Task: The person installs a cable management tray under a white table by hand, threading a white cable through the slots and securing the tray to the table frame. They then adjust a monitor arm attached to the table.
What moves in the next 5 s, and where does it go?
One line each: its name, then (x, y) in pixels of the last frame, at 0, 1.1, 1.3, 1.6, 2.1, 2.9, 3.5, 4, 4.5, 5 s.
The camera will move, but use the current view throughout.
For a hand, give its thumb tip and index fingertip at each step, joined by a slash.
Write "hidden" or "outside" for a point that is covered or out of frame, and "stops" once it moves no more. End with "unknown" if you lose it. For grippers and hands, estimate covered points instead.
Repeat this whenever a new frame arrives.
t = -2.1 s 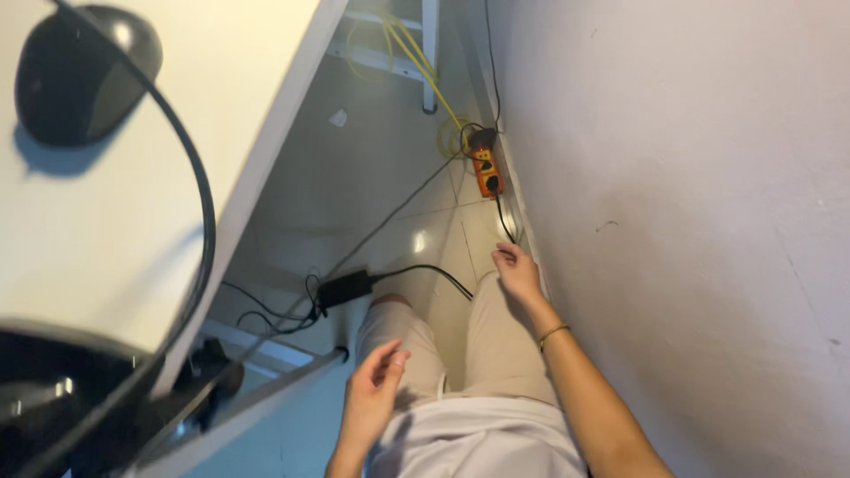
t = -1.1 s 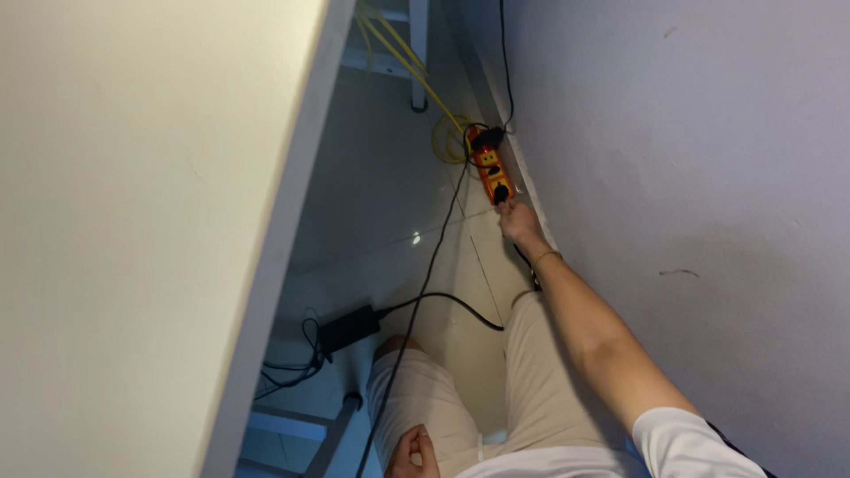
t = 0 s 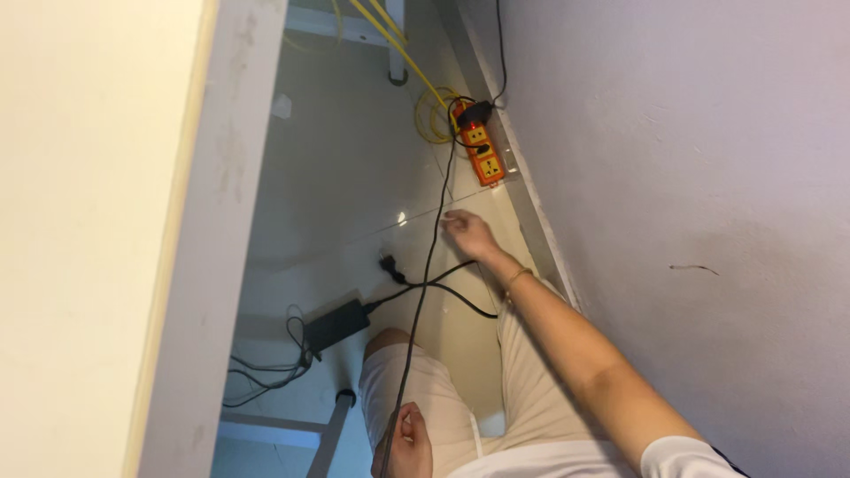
orange power strip: (478, 143) (478, 143) (478, 143) (478, 143) (400, 222) (308, 267) (305, 264) (318, 290) stops
left hand: (416, 405)/(411, 404) (424, 218)/(422, 220) (423, 215)/(423, 216) (431, 216)/(422, 217) (397, 249)/(399, 242) (264, 302)/(288, 291) (266, 310)/(286, 306) (287, 306)/(259, 308) (310, 448)/(276, 427) outside
right hand: (444, 226)/(447, 214) (452, 214)/(447, 217) (453, 217)/(448, 220) (451, 221)/(447, 221) (397, 273)/(393, 275) (395, 297)/(392, 295) (382, 311)/(382, 300) (406, 335)/(404, 322) (375, 420)/(370, 403) outside

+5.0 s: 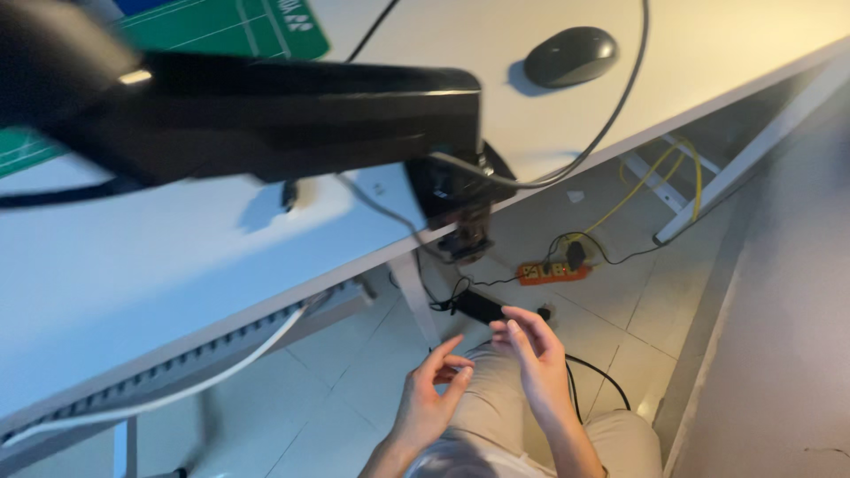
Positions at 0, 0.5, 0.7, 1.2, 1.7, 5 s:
left hand: (466, 372)/(459, 337) (357, 411)/(348, 369) (396, 407)/(387, 363) (403, 341)/(385, 294) (445, 391)/(434, 338) unknown
right hand: (513, 327)/(504, 311) (453, 253)/(468, 217) (440, 251)/(452, 223) (454, 249)/(462, 220) (491, 268)/(479, 227) (448, 204)/(431, 214)

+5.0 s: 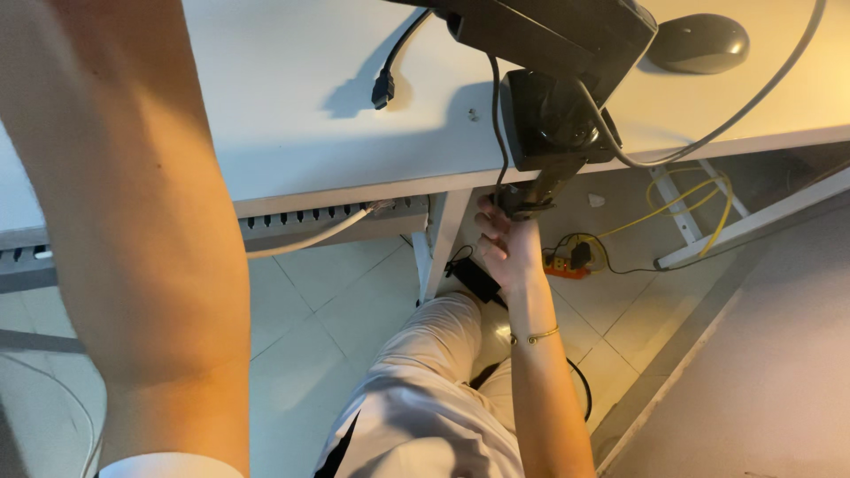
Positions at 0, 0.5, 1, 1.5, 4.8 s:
black monitor arm: hidden hidden (456, 53) (487, 43) hidden
right hand: (515, 195)/(494, 198) (510, 211)/(489, 207) (480, 252)/(459, 226) (471, 234)/(470, 225) (531, 211)/(503, 210)

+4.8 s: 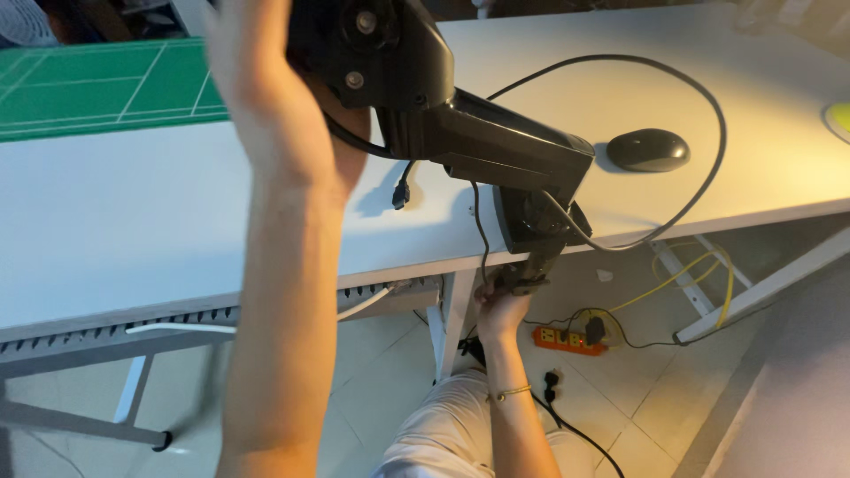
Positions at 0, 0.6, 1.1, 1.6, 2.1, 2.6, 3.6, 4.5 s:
black monitor arm: hidden (428, 148) (431, 146) (418, 150) (427, 162) (448, 129) (476, 147) (477, 174)
right hand: (529, 268)/(503, 269) (499, 279)/(474, 275) (496, 265)/(482, 269) (496, 266)/(491, 267) (498, 262)/(492, 250) (511, 261)/(484, 258) (521, 289)/(490, 286) outside/(717, 428)

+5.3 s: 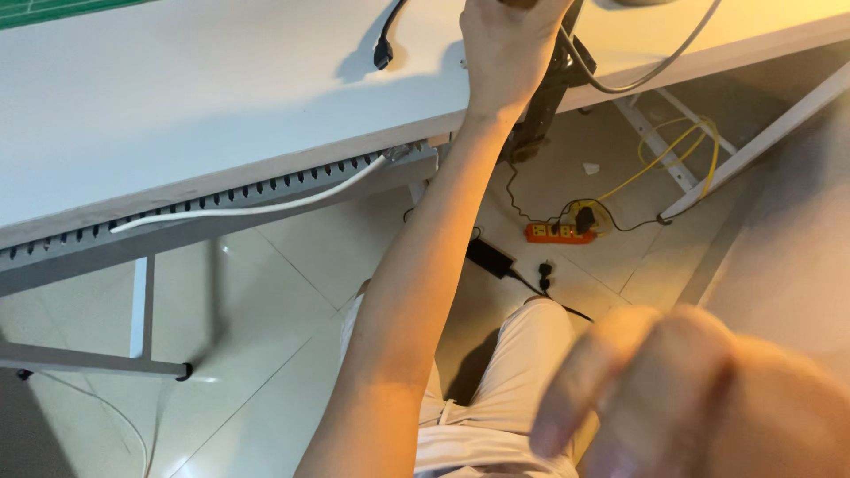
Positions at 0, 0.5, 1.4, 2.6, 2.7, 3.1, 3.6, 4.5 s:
black monitor arm: (547, 66) (545, 77) (461, 14) outside outside outside outside outside
left hand: (564, 2)/(543, 18) (552, 5)/(535, 21) (535, 20)/(533, 17) outside outside outside outside outside
right hand: (725, 199)/(683, 172) (680, 260)/(647, 228) (527, 162)/(492, 159) (499, 187)/(495, 185) (494, 186)/(493, 186) (498, 182)/(497, 168) (495, 165)/(496, 162) (496, 171)/(497, 167)

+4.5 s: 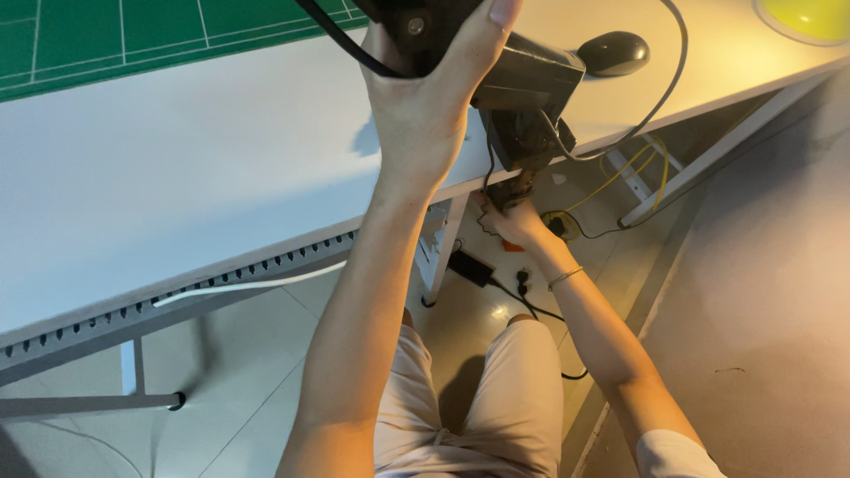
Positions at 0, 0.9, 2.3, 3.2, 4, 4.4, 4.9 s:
black monitor arm: (521, 77) (521, 90) (530, 86) (511, 91) (497, 111) (483, 122) (484, 117)
left hand: (503, 12)/(494, 34) (498, 24)/outside (511, 21)/(487, 60) outside outside outside outside
right hand: (479, 198)/(479, 192) (474, 197)/(479, 196) (490, 209)/(490, 196) (482, 205)/(489, 207) (491, 232)/(490, 222) (481, 236)/(483, 227) (473, 228)/(487, 216)

